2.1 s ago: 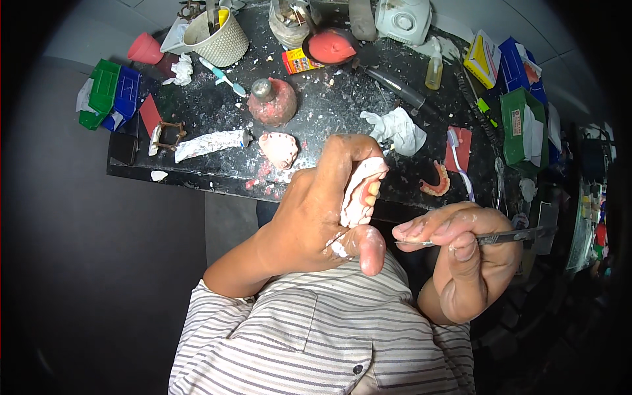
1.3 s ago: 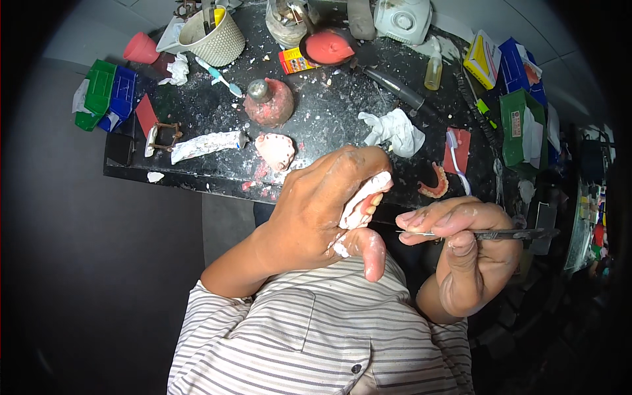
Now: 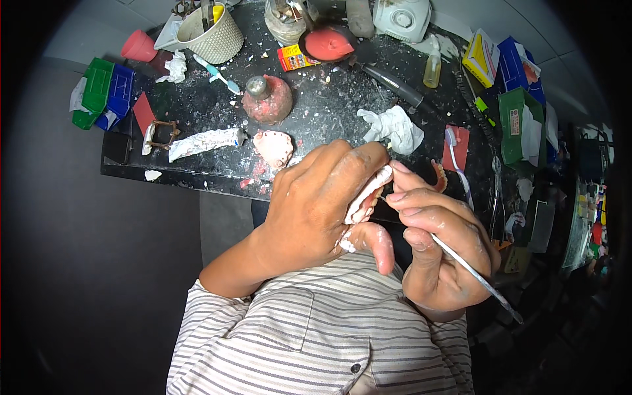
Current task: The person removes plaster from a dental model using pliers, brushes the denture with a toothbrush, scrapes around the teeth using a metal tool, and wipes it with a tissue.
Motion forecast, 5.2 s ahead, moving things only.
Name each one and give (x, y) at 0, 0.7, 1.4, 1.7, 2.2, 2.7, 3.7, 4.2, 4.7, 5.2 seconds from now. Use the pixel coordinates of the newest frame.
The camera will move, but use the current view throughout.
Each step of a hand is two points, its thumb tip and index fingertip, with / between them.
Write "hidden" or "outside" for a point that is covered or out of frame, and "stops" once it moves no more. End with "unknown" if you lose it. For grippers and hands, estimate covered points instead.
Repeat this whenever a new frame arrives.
plaster dental model with pink denture: (368, 197) (369, 194) (365, 189) (363, 188) (321, 166) (330, 177) (345, 174) (331, 170) hidden hidden
thin metal scraping tool: (452, 254) (453, 253) (451, 241) (450, 238) (439, 89) (394, 108) stops
purple and white toothbrush: (458, 165) (458, 165) (458, 165) (458, 165) (456, 164) (455, 163) (418, 173) (475, 160) stops
large crumpled white tissue: (393, 129) (393, 129) (393, 129) (393, 129) (393, 129) (393, 129) (393, 129) (396, 124) (369, 168) (369, 171)
left hand: (394, 255)/(379, 156) (395, 251)/(378, 154) (391, 245)/(374, 151) (390, 244)/(371, 147) (353, 187)/(329, 135) (261, 207)/(351, 152) (322, 204)/(357, 156) (267, 141)/(354, 157) (371, 181)/(356, 143) (353, 180)/(353, 150)
right hand: (423, 227)/(416, 208) (424, 218)/(419, 201) (412, 206)/(409, 191) (414, 202)/(407, 188) (432, 122)/(429, 133) (464, 192)/(470, 190) (441, 196)/(438, 179) (405, 134)/(413, 121) (356, 168)/(365, 158) (358, 171)/(368, 159)

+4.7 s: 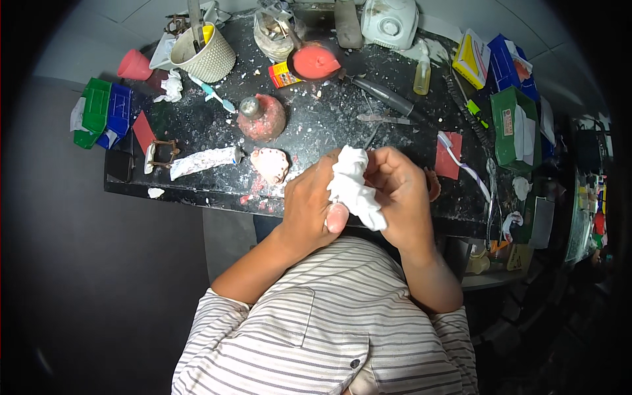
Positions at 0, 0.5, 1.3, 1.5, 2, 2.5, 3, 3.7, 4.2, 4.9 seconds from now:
plaster dental model with pink denture: hidden hidden hidden hidden (337, 178) (342, 176) (335, 175) (330, 171) (321, 180) (324, 172)
large crumpled white tissue: (355, 188) (356, 189) (366, 217) (367, 220) (399, 176) (374, 191) (365, 195) (360, 193) (380, 187) (425, 152)
left hand: (363, 194)/(349, 158) (347, 193)/(347, 163) (369, 229)/(357, 185) (366, 235)/(362, 190) (301, 183)/(349, 165) (348, 228)/(343, 155) (362, 193)/(337, 153) (357, 188)/(337, 158) (296, 226)/(314, 147) (282, 209)/(328, 140)
right hand: (349, 182)/(357, 171) (352, 184)/(361, 172) (364, 213)/(348, 183) (364, 214)/(352, 190) (389, 167)/(382, 155) (359, 187)/(360, 164) (351, 191)/(350, 173) (344, 191)/(350, 168) (376, 185)/(383, 160) (430, 149)/(416, 135)

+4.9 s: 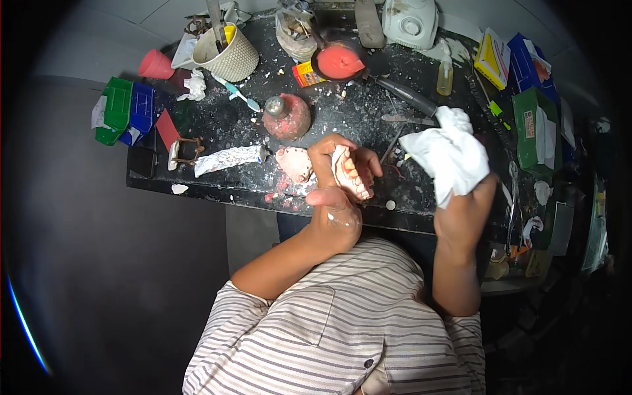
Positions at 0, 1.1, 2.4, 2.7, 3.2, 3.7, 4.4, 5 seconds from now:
plaster dental model with pink denture: (350, 172) (357, 180) (214, 100) (161, 127) (227, 107) (271, 112) (280, 113) (294, 109)
large crumpled white tissue: (448, 154) (392, 176) (340, 73) (413, 80) (375, 75) (283, 99) (304, 112) (329, 114)
left hand: (307, 208)/(353, 140) (389, 198)/(370, 156) (172, 145)/(217, 66) (128, 141)/(159, 81) (160, 101)/(217, 59) (208, 91)/(308, 89) (254, 104)/(292, 75) (226, 102)/(313, 76)
right hand: (454, 151)/(440, 137) (386, 187)/(379, 168) (326, 93)/(319, 80) (396, 94)/(394, 77) (388, 99)/(381, 88) (292, 133)/(286, 111) (310, 140)/(308, 125) (333, 145)/(328, 132)

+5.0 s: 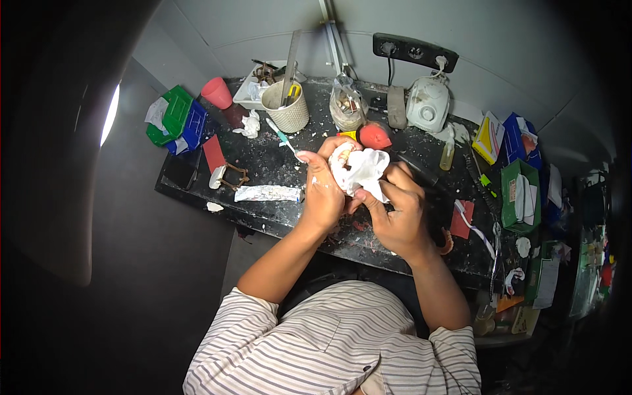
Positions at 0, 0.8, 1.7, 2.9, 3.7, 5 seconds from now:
plaster dental model with pink denture: (342, 164) (354, 189) (372, 201) (375, 208) (370, 202) (377, 204)
large crumpled white tissue: (365, 172) (390, 162) (394, 160) (382, 185) (375, 186) (389, 185)
left hand: (301, 145)/(356, 143) (333, 210)/(348, 150) (371, 227)/(367, 165) (375, 233)/(372, 178) (370, 224)/(368, 173) (370, 222)/(380, 184)
right hand: (364, 193)/(362, 184) (365, 185)/(366, 180) (373, 185)/(374, 183) (386, 195)/(388, 184) (378, 195)/(376, 190) (383, 195)/(383, 184)

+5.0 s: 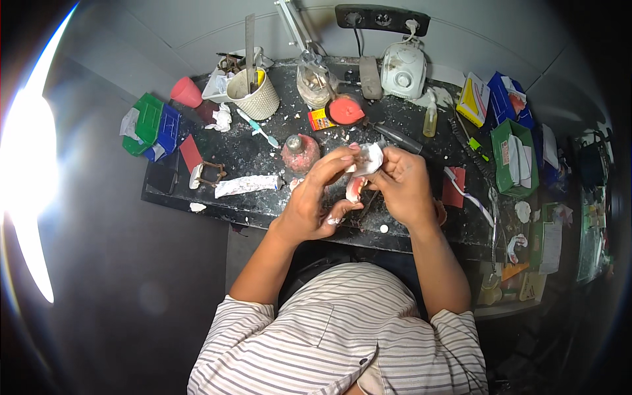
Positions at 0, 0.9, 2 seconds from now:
plaster dental model with pink denture: (355, 182) (348, 180) (332, 184)
large crumpled white tissue: (368, 160) (367, 157) (360, 182)
left hand: (352, 202)/(355, 160) (354, 205)/(331, 169) (349, 213)/(308, 192)
right hand: (363, 171)/(361, 159) (364, 169)/(359, 160) (353, 193)/(349, 191)

